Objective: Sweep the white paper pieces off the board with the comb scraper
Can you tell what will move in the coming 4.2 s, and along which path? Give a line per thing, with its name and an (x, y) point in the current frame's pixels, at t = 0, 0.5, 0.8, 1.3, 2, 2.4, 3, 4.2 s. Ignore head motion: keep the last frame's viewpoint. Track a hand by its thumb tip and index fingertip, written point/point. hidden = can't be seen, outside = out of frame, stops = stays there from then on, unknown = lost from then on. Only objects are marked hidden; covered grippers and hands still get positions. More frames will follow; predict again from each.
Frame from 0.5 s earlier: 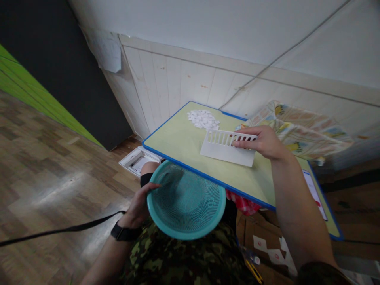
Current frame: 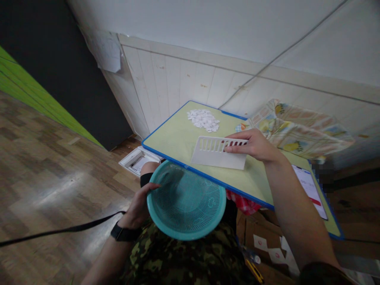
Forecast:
white slotted comb scraper: (220, 153) (220, 128) (204, 129) (204, 127) (197, 125) (200, 144) (216, 156) (227, 173)
right hand: (228, 151)/(222, 142) (228, 132)/(227, 124) (213, 132)/(208, 126) (211, 131)/(208, 125) (205, 128)/(201, 124) (209, 146)/(202, 142) (229, 161)/(222, 157) (241, 179)/(234, 174)

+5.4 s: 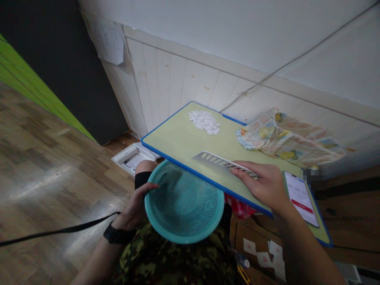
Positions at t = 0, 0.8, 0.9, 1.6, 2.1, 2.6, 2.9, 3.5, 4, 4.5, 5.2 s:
white slotted comb scraper: (222, 165) (215, 163) (217, 164) (215, 170) (220, 167) (218, 163) (213, 164) (213, 167) (210, 167) (214, 164) (225, 124)
left hand: (160, 187)/(163, 188) (158, 185)/(163, 186) (158, 185)/(163, 186) (158, 185)/(161, 187) (158, 185)/(160, 187) (158, 185)/(160, 187) (158, 185)/(160, 186) (158, 184)/(159, 186) (157, 184)/(159, 186) (155, 191)/(156, 188) (160, 188)/(163, 189)
right hand: (234, 170)/(228, 166) (226, 169)/(220, 165) (228, 171)/(222, 166) (230, 176)/(223, 171) (234, 175)/(228, 171) (230, 169)/(223, 165) (225, 169)/(219, 165) (226, 173)/(219, 169) (222, 171)/(214, 167) (228, 168)/(223, 163) (232, 121)/(233, 117)

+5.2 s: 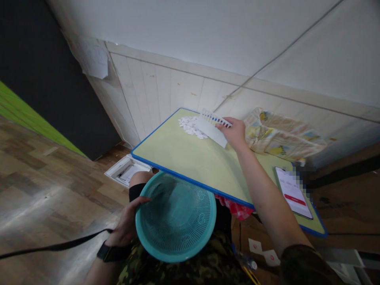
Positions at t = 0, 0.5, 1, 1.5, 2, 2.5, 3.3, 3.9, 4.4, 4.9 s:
white slotted comb scraper: (213, 128) (224, 129) (211, 130) (206, 133) (217, 132) (217, 132) (218, 132) (215, 134) (213, 134) (208, 135)
right hand: (219, 124)/(220, 120) (229, 126)/(230, 122) (218, 130)/(216, 126) (213, 132)/(211, 128) (222, 129)/(222, 125) (224, 129)/(224, 125) (224, 128)/(223, 125) (220, 130)/(219, 127) (219, 131)/(218, 128) (214, 133)/(213, 129)

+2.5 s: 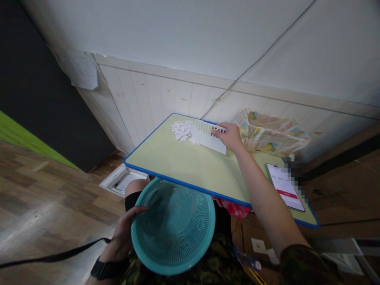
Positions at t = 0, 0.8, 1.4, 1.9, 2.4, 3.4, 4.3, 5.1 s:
white slotted comb scraper: (208, 135) (209, 135) (207, 137) (204, 138) (199, 138) (193, 138) (214, 138) (214, 139)
right hand: (214, 131)/(214, 128) (214, 131)/(213, 128) (211, 133)/(210, 130) (210, 134)/(209, 131) (204, 136)/(203, 133) (200, 138)/(198, 135) (219, 135)/(219, 132) (218, 136)/(218, 133)

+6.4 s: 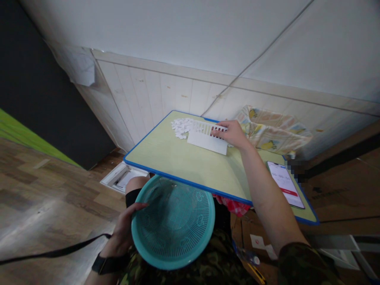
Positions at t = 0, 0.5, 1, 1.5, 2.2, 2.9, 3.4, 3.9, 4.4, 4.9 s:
white slotted comb scraper: (208, 138) (199, 139) (194, 142) (194, 146) (204, 145) (206, 151) (204, 153) (199, 156) stops
teal plastic colander: (173, 220) (172, 219) (171, 218) (172, 218) (171, 218) (172, 214) stops
right hand: (213, 133)/(212, 130) (206, 137)/(205, 133) (202, 144)/(198, 141) (203, 144)/(199, 142) (210, 144)/(208, 140) (214, 148)/(211, 144) (212, 150)/(209, 147) (207, 152)/(204, 149) (205, 152)/(201, 150) (205, 155)/(201, 152)

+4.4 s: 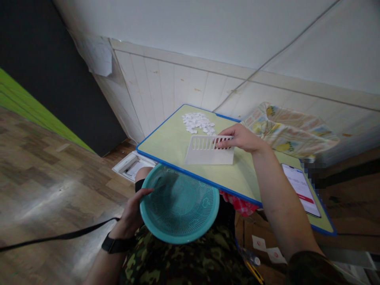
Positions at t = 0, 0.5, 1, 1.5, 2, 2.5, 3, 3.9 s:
white slotted comb scraper: (210, 150) (209, 152) (212, 148) (213, 149) (212, 143) (212, 142) (210, 150) (214, 152)
right hand: (218, 148)/(214, 145) (218, 150)/(213, 147) (221, 146)/(217, 144) (220, 146)/(217, 144) (222, 142)/(218, 138) (219, 141)/(216, 137) (219, 148)/(214, 145) (222, 149)/(218, 146)

